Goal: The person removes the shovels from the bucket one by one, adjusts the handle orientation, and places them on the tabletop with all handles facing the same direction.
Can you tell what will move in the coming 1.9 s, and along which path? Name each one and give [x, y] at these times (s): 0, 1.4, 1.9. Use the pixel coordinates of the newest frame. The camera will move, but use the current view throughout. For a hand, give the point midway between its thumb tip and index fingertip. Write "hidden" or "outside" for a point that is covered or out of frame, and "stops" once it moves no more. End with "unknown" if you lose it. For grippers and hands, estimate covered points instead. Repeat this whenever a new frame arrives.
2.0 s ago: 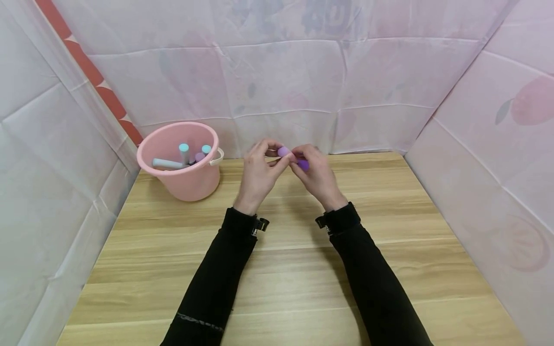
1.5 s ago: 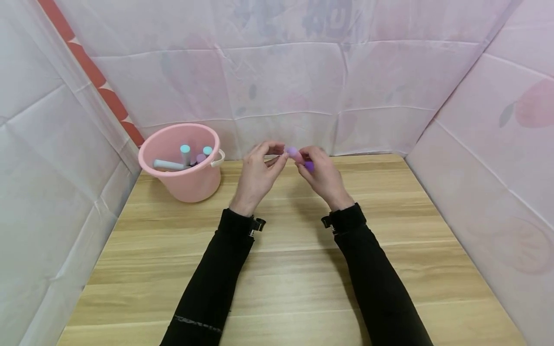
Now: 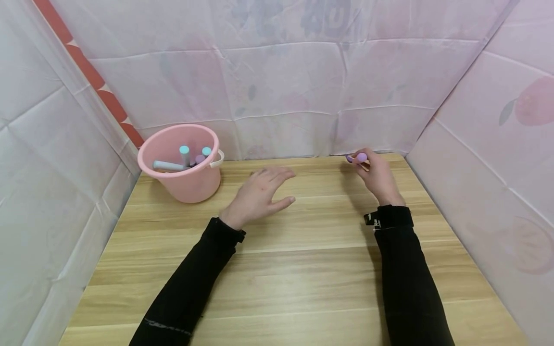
purple toy shovel with pink handle: [357, 160] [372, 166] [372, 169]
right hand: [366, 162] [387, 172] [387, 178]

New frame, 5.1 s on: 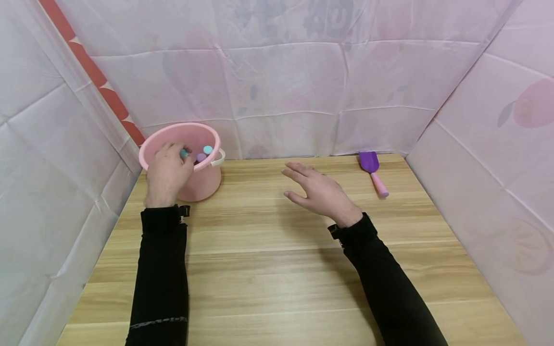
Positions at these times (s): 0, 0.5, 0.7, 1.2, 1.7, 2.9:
light blue toy shovel: [184, 155] [184, 157] [184, 157] [183, 155] [181, 145] [188, 130]
left hand: [192, 155] [191, 153] [188, 154] [181, 144] [181, 133] [189, 125]
right hand: [292, 182] [291, 183] [290, 183] [291, 182] [297, 177] [306, 169]

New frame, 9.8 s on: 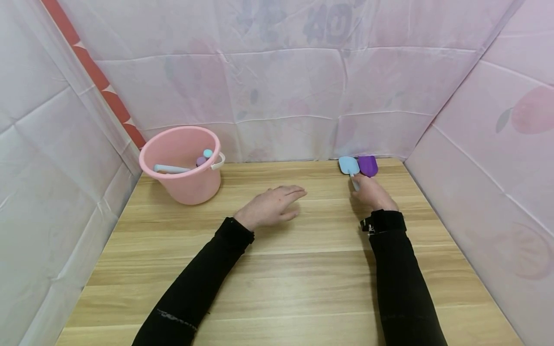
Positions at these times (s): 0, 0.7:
left hand: [311, 203] [297, 190]
right hand: [361, 186] [347, 168]

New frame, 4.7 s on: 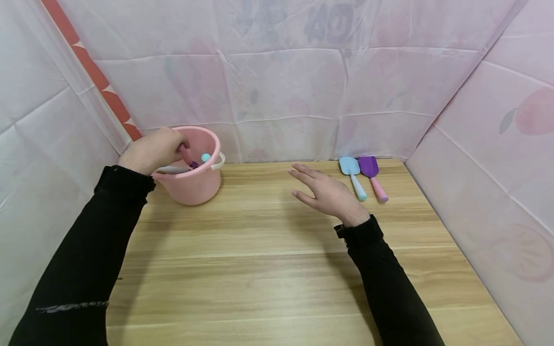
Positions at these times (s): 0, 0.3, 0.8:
purple toy shovel with pink handle: [188, 158] [181, 155] [174, 143]
left hand: [191, 155] [182, 148] [171, 135]

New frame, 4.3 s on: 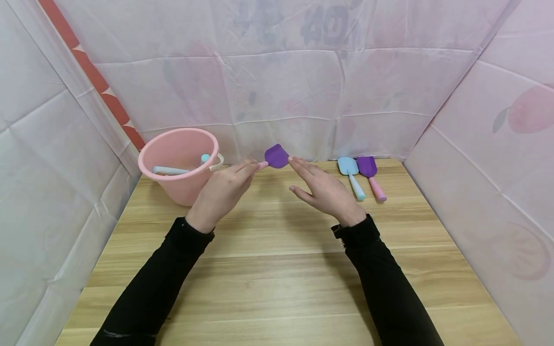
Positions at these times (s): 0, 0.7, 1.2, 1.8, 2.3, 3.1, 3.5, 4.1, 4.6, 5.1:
purple toy shovel with pink handle: [266, 162] [285, 174] [290, 177] [290, 179] [300, 177] [320, 167] [326, 165] [331, 167] [332, 170] [332, 176]
left hand: [264, 168] [284, 183] [287, 188] [287, 189] [285, 188] [289, 196] [291, 200] [293, 203] stops
right hand: [299, 174] [293, 180] [292, 185] [292, 186] [306, 179] [329, 170] [335, 168] [341, 168] [341, 172] [341, 184]

